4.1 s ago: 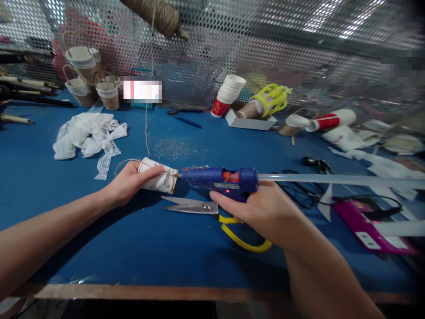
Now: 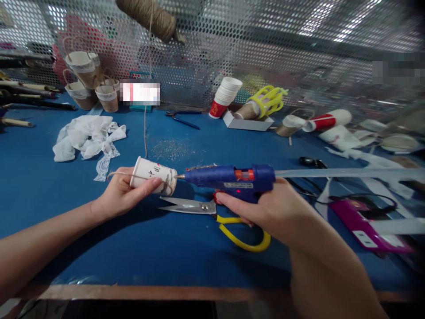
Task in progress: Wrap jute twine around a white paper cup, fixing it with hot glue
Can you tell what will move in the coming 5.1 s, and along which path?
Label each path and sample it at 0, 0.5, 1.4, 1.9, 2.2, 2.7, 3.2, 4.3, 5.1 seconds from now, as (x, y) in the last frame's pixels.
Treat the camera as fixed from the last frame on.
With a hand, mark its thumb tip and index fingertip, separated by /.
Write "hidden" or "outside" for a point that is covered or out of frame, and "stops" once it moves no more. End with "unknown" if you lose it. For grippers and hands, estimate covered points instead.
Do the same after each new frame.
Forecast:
white printed paper cup: (154, 177) (153, 174) (157, 181) (155, 195) (156, 187) (157, 192) (157, 192) (154, 180) (155, 180)
blue hot glue gun: (237, 179) (237, 170) (194, 147) (198, 153) stops
jute twine strand: (145, 144) (143, 142) (134, 148) (133, 154) (134, 138) (155, 138) (157, 144) (149, 158) (150, 158)
left hand: (158, 182)/(163, 191) (157, 176)/(161, 184) (162, 182)/(164, 193) (162, 189)/(135, 197) (163, 184)/(159, 195) (167, 191)/(164, 201) (164, 193)/(163, 200) (161, 178)/(165, 182) (163, 186)/(166, 187)
right hand: (219, 192)/(234, 205) (216, 192)/(230, 200) (178, 148)/(183, 147) (137, 177)/(140, 182) (154, 151)/(157, 156) (180, 150)/(185, 154) (182, 155)/(186, 159) (181, 183)/(182, 191) (178, 188)/(179, 195)

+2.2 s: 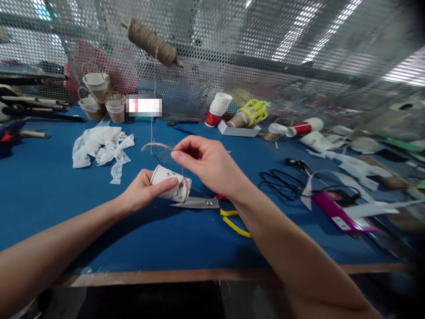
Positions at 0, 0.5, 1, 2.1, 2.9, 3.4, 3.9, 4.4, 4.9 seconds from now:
jute twine strand: (157, 144) (171, 145) (171, 149) (164, 161) stops
left hand: (178, 182)/(174, 192) (181, 187)/(178, 196) (179, 189)/(178, 195) (175, 177)/(177, 181) (176, 184)/(178, 186) (176, 184)/(178, 186) (175, 176)/(177, 181) stops
right hand: (173, 154)/(174, 158) (192, 153)/(195, 157) (192, 158)/(194, 161) (193, 180)/(193, 187) (189, 186)/(190, 191) (189, 187)/(189, 191) (189, 178)/(190, 186) (186, 179)/(189, 183) (185, 181)/(187, 183)

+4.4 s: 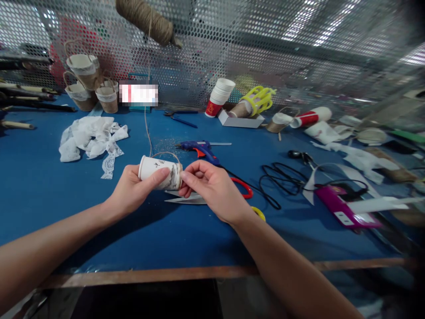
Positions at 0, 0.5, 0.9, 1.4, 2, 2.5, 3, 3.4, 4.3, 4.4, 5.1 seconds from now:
white printed paper cup: (161, 174) (160, 174) (159, 173) (163, 175) (166, 173) (166, 175) (169, 181) (170, 183) (170, 183) (170, 184) (166, 178)
jute twine strand: (157, 154) (158, 156) (157, 156) (158, 154) (162, 154) (160, 155) (161, 157) (162, 155) (164, 160) (164, 159) (153, 155)
left hand: (168, 170)/(172, 176) (168, 169)/(170, 175) (167, 165)/(169, 171) (169, 177)/(170, 182) (169, 168)/(173, 176) (175, 176)/(176, 176) (178, 182)/(180, 182) (178, 184)/(181, 184) (176, 192)/(178, 191) (176, 192)/(178, 191) (173, 175)/(176, 176)
right hand: (180, 173)/(184, 178) (179, 176)/(182, 178) (180, 183)/(182, 180) (182, 174)/(185, 182) (183, 175)/(188, 182) (191, 164)/(191, 169) (185, 175)/(186, 178) (185, 173)/(186, 174) (185, 174)/(187, 176) (185, 173)/(187, 173) (189, 165)/(181, 167)

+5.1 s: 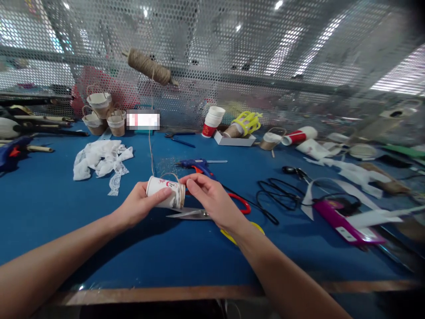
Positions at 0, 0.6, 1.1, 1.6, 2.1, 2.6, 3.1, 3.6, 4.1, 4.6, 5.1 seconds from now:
white printed paper cup: (166, 193) (166, 200) (166, 202) (165, 193) (159, 186) stops
blue hot glue gun: (199, 165) (199, 165) (199, 165) (200, 165) (220, 153) (214, 180) (210, 185) (208, 179) (209, 181) (210, 186) (209, 185)
jute twine strand: (155, 173) (151, 165) (148, 162) (148, 159) (148, 158) (150, 158) (150, 157) (159, 154) stops
left hand: (173, 190)/(175, 192) (172, 184)/(172, 200) (170, 181)/(170, 198) (168, 182)/(172, 196) (162, 175)/(164, 189) (159, 172)/(164, 183) stops
right hand: (186, 181)/(180, 183) (180, 190)/(165, 192) (178, 192)/(163, 195) (200, 165)/(201, 162) (208, 167)/(208, 169) (202, 194)/(212, 204) (201, 197)/(217, 209) (201, 191)/(216, 203) (201, 194)/(217, 207) (201, 198)/(214, 207) (201, 196)/(212, 206)

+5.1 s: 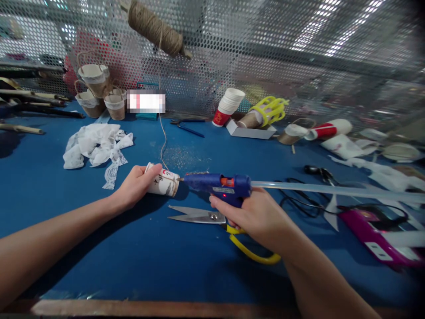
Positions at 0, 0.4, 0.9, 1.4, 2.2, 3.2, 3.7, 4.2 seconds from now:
blue hot glue gun: (222, 186) (223, 186) (223, 185) (224, 187) (223, 185) (229, 184) stops
left hand: (164, 165)/(167, 180) (164, 167)/(168, 182) (164, 170)/(169, 182) (164, 169)/(170, 182) (164, 169)/(170, 182) (163, 163)/(167, 176) (156, 158)/(159, 168) (153, 158)/(157, 173)
right hand: (211, 199)/(224, 212) (211, 199)/(228, 214) (212, 199)/(230, 213) (212, 201)/(232, 217) (212, 199)/(234, 216) (213, 200)/(230, 215) (207, 201)/(215, 209) (209, 200)/(218, 210)

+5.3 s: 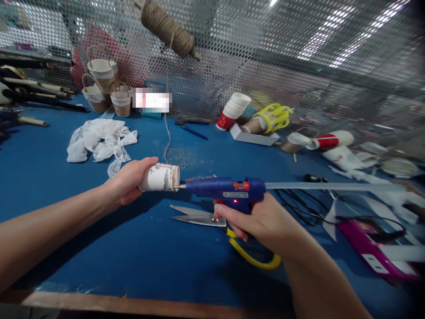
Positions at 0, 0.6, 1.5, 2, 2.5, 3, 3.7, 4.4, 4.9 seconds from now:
white printed paper cup: hidden (162, 175) (165, 177) (166, 179) (166, 179) (176, 204) (172, 197) (171, 200) (171, 201)
blue hot glue gun: (233, 191) (239, 185) (234, 191) (236, 183) (226, 160) (222, 170) (222, 170) (222, 170) hidden
jute twine strand: hidden (171, 142) (178, 145) (178, 146) (176, 144) (174, 154) (188, 154) (193, 153) (193, 156)
right hand: (214, 205)/(220, 217) (217, 202)/(226, 213) (217, 204)/(236, 221) (218, 195)/(229, 212) (219, 163)/(227, 177) (183, 163)/(174, 192) (205, 158)/(202, 166) (214, 156)/(215, 161) (204, 160)/(204, 166)

